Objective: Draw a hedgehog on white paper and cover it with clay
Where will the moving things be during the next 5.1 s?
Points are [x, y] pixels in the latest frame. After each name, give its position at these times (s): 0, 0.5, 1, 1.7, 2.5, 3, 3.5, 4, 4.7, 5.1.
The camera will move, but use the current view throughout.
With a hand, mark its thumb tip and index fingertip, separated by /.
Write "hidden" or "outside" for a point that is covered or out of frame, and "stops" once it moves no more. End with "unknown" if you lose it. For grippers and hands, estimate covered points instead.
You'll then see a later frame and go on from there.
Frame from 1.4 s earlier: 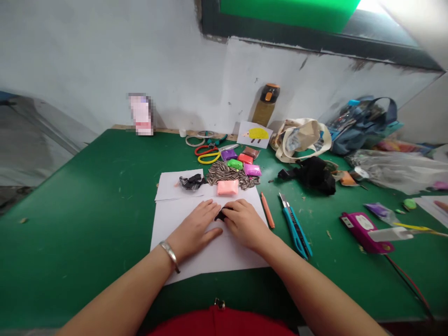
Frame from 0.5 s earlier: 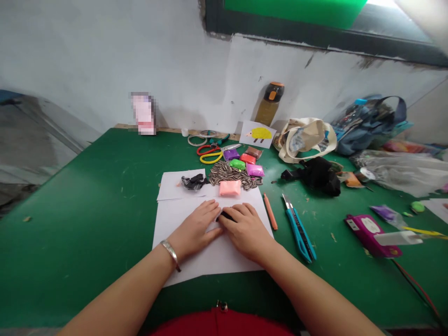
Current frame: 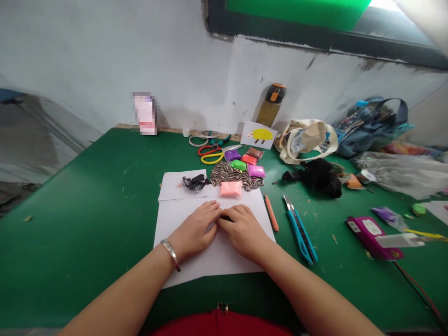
left hand: [216, 224]/[225, 211] [220, 219]/[224, 213] [221, 217]/[227, 218] [221, 217]/[228, 218] [200, 184]/[201, 184] [205, 181]/[207, 183] [215, 223]/[220, 219] [214, 222]/[220, 219] [225, 232]/[228, 218] [226, 232]/[230, 219]
right hand: [225, 225]/[215, 222] [225, 219]/[218, 216] [226, 218]/[221, 216] [226, 218]/[220, 217] [226, 219]/[221, 218] [226, 218]/[220, 217] [226, 221]/[218, 218] [226, 224]/[219, 223] [234, 235]/[227, 217] [232, 235]/[229, 213]

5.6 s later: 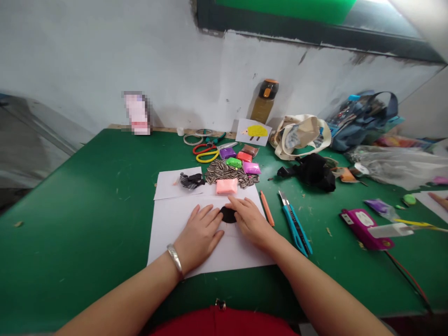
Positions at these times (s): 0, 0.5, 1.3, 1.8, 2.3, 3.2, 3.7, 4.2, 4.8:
right hand: [237, 214]/[226, 196] [242, 214]/[229, 198] [236, 218]/[224, 207] [235, 217]/[222, 204] [230, 219]/[221, 207] [232, 218]/[224, 203] [233, 217]/[226, 199] [233, 215]/[226, 197] [235, 216]/[226, 201]

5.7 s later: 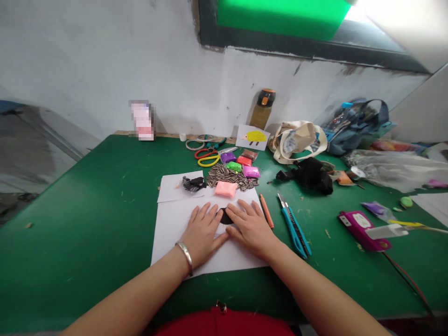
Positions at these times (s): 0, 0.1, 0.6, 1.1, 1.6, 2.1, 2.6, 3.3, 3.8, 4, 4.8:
right hand: [228, 228]/[225, 210] [229, 226]/[225, 208] [228, 224]/[227, 203] [229, 224]/[226, 206] [230, 225]/[227, 205] [227, 228]/[224, 210] [229, 230]/[224, 208] [227, 227]/[223, 206] [239, 218]/[234, 207] [238, 221]/[234, 208] [245, 214]/[241, 216]

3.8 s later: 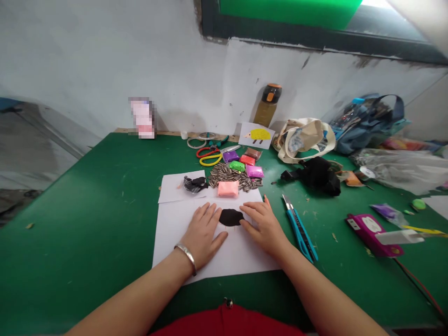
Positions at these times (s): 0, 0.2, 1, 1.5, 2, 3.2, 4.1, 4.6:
left hand: [225, 231]/[222, 210] [225, 231]/[221, 210] [224, 231]/[222, 211] [230, 239]/[231, 216] [236, 244]/[234, 219] [237, 243]/[236, 216] unknown
right hand: [242, 221]/[238, 208] [242, 223]/[238, 210] [249, 216]/[244, 218] [246, 239]/[242, 221] [244, 238]/[241, 220] [242, 224]/[236, 211] [241, 227]/[236, 213] [242, 232]/[236, 215]

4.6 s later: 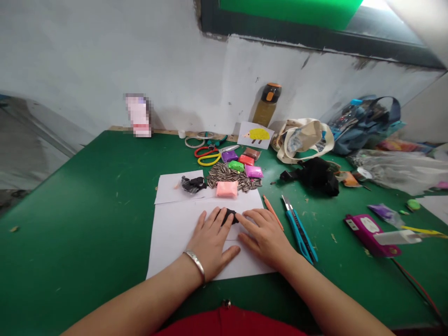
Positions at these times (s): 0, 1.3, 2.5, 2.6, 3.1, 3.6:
right hand: [241, 234]/[235, 216] [241, 234]/[234, 226] [238, 227]/[233, 214] [238, 226]/[234, 215] [240, 219]/[232, 212] [236, 217]/[233, 218]

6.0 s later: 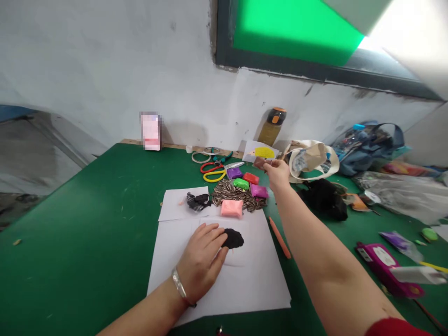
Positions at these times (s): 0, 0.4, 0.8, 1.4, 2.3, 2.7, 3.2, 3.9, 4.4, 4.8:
brown clay packet: hidden [217, 219] [222, 224] [228, 223] [227, 226] [236, 225] [233, 227] stops
left hand: [222, 249]/[230, 236] [225, 218]/[214, 202] [229, 217]/[221, 212] [233, 218]/[224, 210] [232, 224]/[226, 212] [236, 233]/[236, 222] [233, 231]/[234, 231] [231, 231]/[235, 234] [231, 227]/[235, 229] [230, 228]/[232, 233]

